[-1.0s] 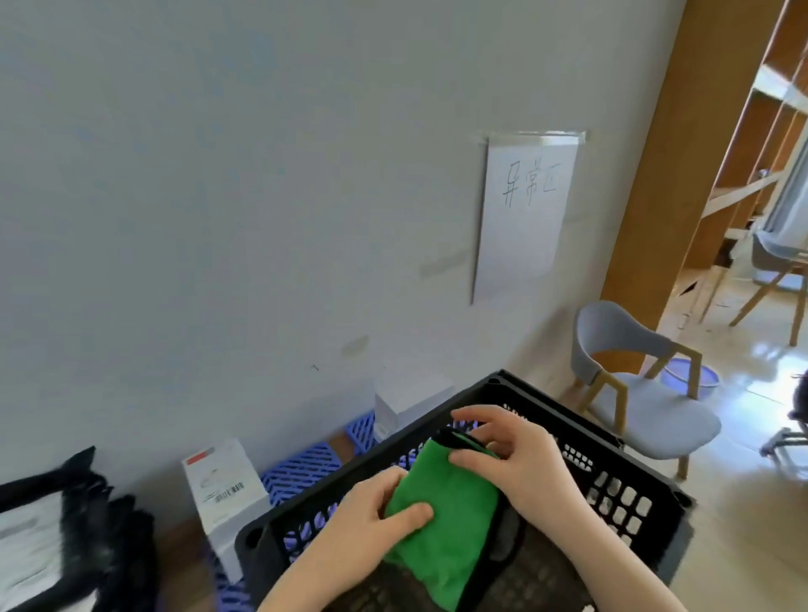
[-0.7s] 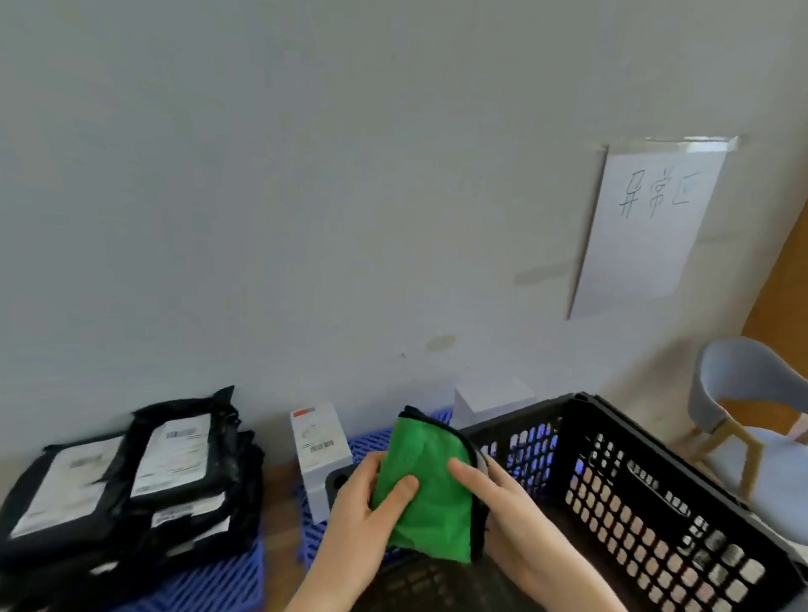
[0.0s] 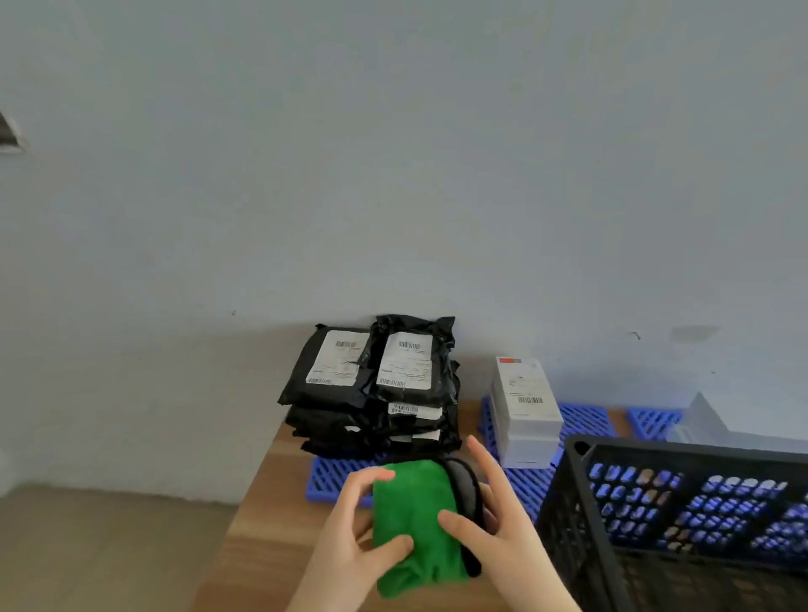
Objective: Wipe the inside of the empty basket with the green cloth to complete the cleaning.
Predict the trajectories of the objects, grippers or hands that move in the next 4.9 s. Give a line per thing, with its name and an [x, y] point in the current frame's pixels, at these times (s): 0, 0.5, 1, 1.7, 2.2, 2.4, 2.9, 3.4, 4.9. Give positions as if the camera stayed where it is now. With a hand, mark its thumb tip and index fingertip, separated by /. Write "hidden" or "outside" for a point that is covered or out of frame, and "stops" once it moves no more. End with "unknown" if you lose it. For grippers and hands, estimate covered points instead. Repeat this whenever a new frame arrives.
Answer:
green cloth with black trim: [425, 524] [308, 541] [293, 570] [288, 560] stops
black plastic basket: [701, 543] [701, 543] [701, 543] [701, 543] [701, 543] [701, 543] [701, 543] [701, 543] outside
left hand: [415, 554]/[400, 484] [283, 560]/[284, 501] [268, 577]/[274, 520] [280, 543]/[284, 512] [416, 577]/[415, 545] [521, 600]/[528, 573] [631, 521]/[625, 489] [671, 570]/[663, 535] outside
right hand: [438, 523]/[461, 445] [306, 547]/[312, 488] [296, 572]/[306, 523] [337, 566]/[333, 541] outside/[454, 576] outside/[628, 608] outside [796, 484]/[752, 454] outside

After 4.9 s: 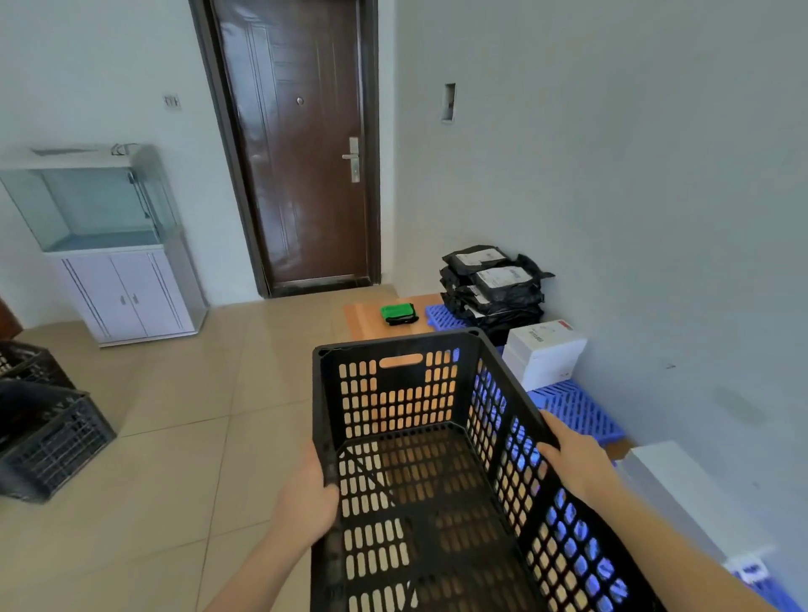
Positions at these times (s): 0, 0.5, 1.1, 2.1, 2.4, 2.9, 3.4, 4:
black plastic basket: [436, 498] [430, 561] outside outside outside outside outside outside
left hand: [339, 476]/[324, 437] [254, 557]/[270, 505] outside outside outside outside outside outside
right hand: [538, 440]/[540, 408] [560, 586]/[568, 536] unknown

